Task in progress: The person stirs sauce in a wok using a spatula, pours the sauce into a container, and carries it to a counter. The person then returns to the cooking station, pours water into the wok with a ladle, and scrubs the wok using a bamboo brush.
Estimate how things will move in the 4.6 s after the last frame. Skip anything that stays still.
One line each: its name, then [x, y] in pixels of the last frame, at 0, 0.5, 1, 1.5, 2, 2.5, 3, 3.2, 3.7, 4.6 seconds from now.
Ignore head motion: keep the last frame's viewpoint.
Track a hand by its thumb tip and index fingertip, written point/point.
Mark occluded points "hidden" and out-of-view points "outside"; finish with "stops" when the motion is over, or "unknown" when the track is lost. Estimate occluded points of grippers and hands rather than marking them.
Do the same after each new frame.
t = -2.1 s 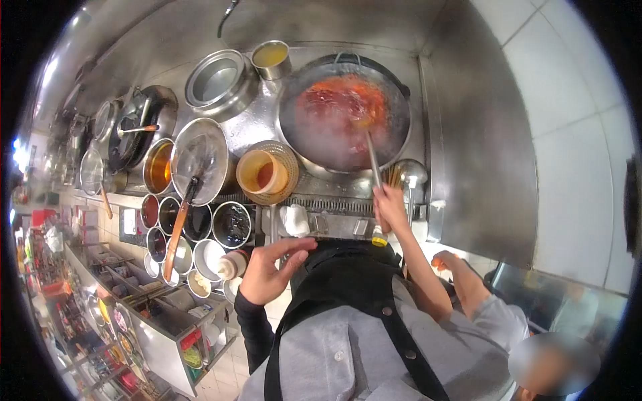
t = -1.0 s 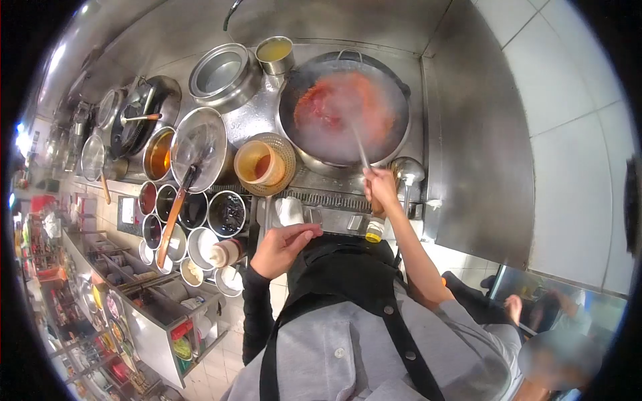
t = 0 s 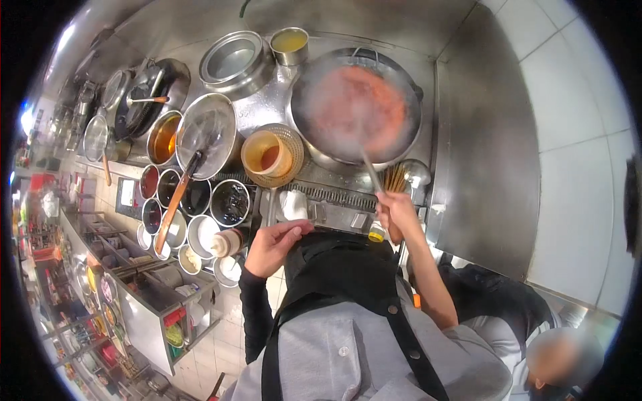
metal spatula with wooden grip: [369, 166] [364, 154] [374, 151] [379, 165] [345, 148] [346, 114] [307, 95] [305, 97] [310, 109] [316, 120]
left hand: [298, 231]/[307, 224] [304, 229]/[311, 217] [308, 230]/[315, 221] [306, 227]/[313, 217] [338, 171]/[349, 173] [324, 179]/[321, 150] [280, 190]/[273, 152] [277, 192]/[270, 156] [280, 195]/[274, 162] [289, 196]/[287, 165]
right hand: [379, 191]/[376, 201] [379, 172]/[377, 182] [376, 170]/[374, 178] [374, 186]/[374, 197] [381, 185]/[378, 182] [372, 252]/[370, 251] [361, 229]/[363, 229] [363, 232]/[365, 233] [357, 241]/[354, 245] [362, 235]/[361, 236]

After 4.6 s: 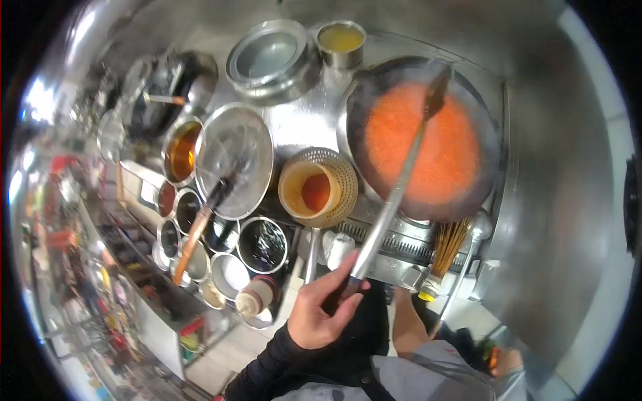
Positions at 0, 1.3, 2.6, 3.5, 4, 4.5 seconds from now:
metal spatula with wooden grip: [399, 185] [349, 192] [144, 128] [172, 83] [177, 78] hidden
long steel ladle with wooden grip: [461, 273] hidden [495, 166] [240, 65] [168, 63] hidden
left hand: [351, 297]/[353, 253] [342, 284]/[340, 233] [114, 271]/[125, 211] [152, 66]/[149, 73] [153, 57]/[150, 62] unknown
right hand: [405, 277]/[404, 277] [396, 308]/[393, 306] [461, 262]/[464, 263] [212, 65]/[215, 66] [147, 70]/[149, 71] unknown

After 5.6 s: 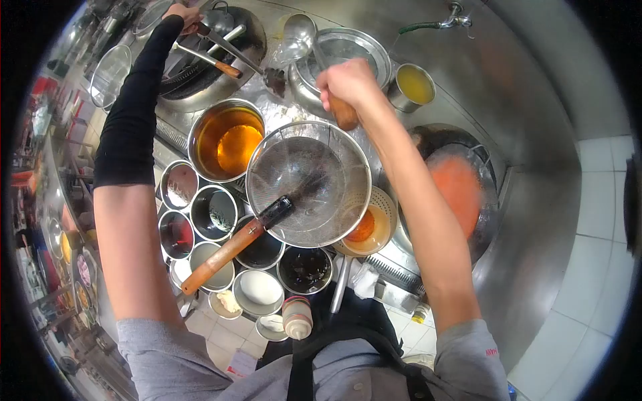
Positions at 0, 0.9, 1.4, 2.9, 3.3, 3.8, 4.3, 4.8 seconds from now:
metal spatula with wooden grip: [235, 52] [236, 88] [232, 89] [240, 77] [254, 38] [304, 3] [340, 41] [340, 41]
long steel ladle with wooden grip: [322, 66] [361, 72] [319, 67] [340, 61] [404, 151] [412, 221] [412, 220] [427, 230]
left hand: [193, 26]/[191, 22] [197, 117]/[207, 98] [199, 116]/[205, 98] [207, 84]/[208, 73] outside outside outside [400, 308]/[405, 298]
right hand: [327, 81]/[326, 86] [369, 80]/[376, 84] [324, 72]/[325, 75] [340, 87]/[341, 93] [410, 223]/[419, 192] [409, 295]/[422, 269] [405, 293]/[418, 272] [420, 293]/[426, 280]

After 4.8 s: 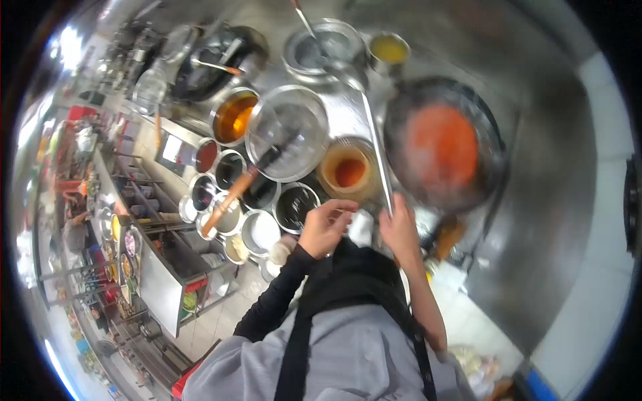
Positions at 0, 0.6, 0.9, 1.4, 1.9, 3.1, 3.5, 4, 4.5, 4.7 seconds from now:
long steel ladle with wooden grip: [375, 142] [400, 180] [404, 177] [395, 165] [454, 197] [516, 240] [527, 205] [512, 155] stops
large black wok: [443, 143] [443, 143] [443, 143] [443, 143] [443, 143] [443, 143] [446, 152] [444, 161] [441, 177] [439, 176]
white folded cloth: [361, 228] [361, 228] [361, 228] [361, 228] [361, 228] [405, 208] [425, 212] [412, 222] [416, 249] [412, 254]
left hand: [348, 213]/[354, 204] [348, 230]/[340, 216] [253, 196]/[239, 178] [257, 214]/[246, 210] [339, 235]/[333, 224] [404, 192]/[410, 201] [433, 218]/[430, 213] [416, 216]/[416, 214] [416, 240]/[418, 239] [412, 243]/[414, 242]
right hand: [384, 211]/[391, 199] [406, 230]/[407, 222] [406, 227]/[407, 219] [400, 209]/[400, 203] [452, 241]/[455, 249] [494, 269]/[494, 275] [512, 235]/[512, 240] [520, 183]/[523, 185] [530, 205]/[531, 200] [533, 208]/[534, 201]

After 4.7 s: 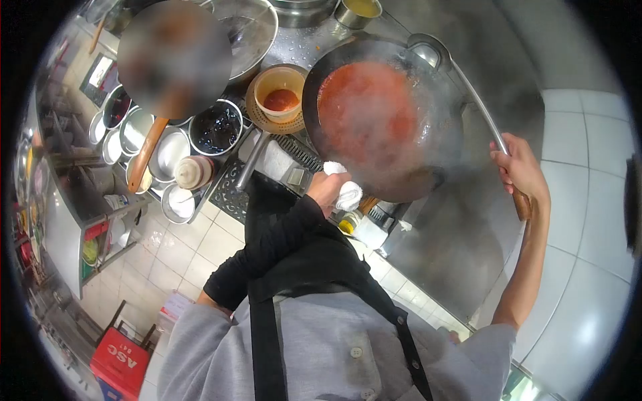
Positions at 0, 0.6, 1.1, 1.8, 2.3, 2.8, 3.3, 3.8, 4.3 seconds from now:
long steel ladle with wooden grip: [481, 107] [478, 86] [474, 81] [472, 76] [467, 69] [466, 67] [467, 67] [471, 65] [471, 62]
large black wok: [382, 120] [372, 115] [371, 115] [371, 111] [370, 110] [368, 111] [369, 109] [373, 110] [375, 109]
white folded cloth: [345, 190] [334, 190] [331, 192] [336, 188] [335, 186] [333, 187] [334, 189] [337, 189] [339, 188]
left hand: [348, 177]/[350, 177] [335, 173]/[339, 173] [333, 174]/[338, 175] [334, 173]/[338, 173] [334, 171]/[338, 172] [333, 171]/[337, 172] [333, 173]/[337, 173] [336, 173]/[340, 172] [338, 171]/[342, 172]
right hand: [495, 155]/[495, 151] [502, 142]/[500, 137] [501, 139]/[501, 134] [501, 134]/[502, 131] [499, 128]/[500, 125] [500, 128]/[501, 123] [502, 127]/[501, 122] [505, 127]/[504, 121] [506, 123]/[507, 120]

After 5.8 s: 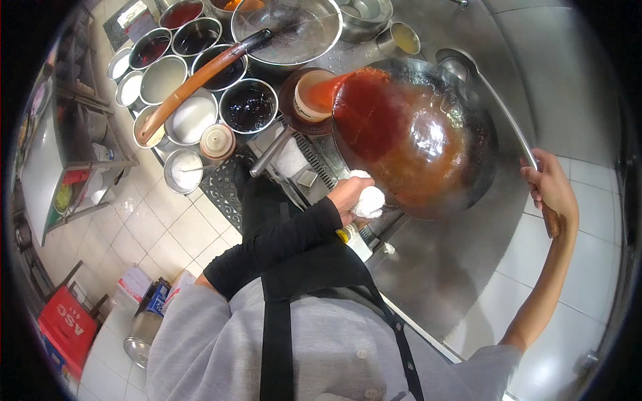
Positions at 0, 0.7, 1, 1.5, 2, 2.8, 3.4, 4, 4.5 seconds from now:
long steel ladle with wooden grip: [509, 117] [517, 110] [519, 104] [520, 97] [517, 87] [515, 72] [516, 57] [516, 50] [513, 47]
large black wok: [414, 137] [418, 135] [419, 130] [420, 124] [418, 119] [422, 113] [418, 103] [419, 100] [415, 98]
white folded cloth: [368, 198] [368, 196] [368, 192] [367, 188] [364, 184] [356, 184] [349, 179] [348, 178] [343, 177]
left hand: [373, 183]/[377, 185] [375, 180]/[379, 183] [376, 178]/[379, 180] [375, 173]/[378, 176] [372, 171]/[374, 172] [366, 172]/[368, 173] [358, 166]/[364, 170] [355, 168]/[362, 170] [351, 169]/[359, 171]
right hand: [526, 170]/[526, 168] [535, 164]/[535, 162] [538, 159]/[538, 158] [542, 152]/[542, 149] [543, 139]/[543, 139] [548, 127]/[549, 120] [553, 114]/[555, 104] [557, 109]/[559, 96] [557, 106]/[559, 95]

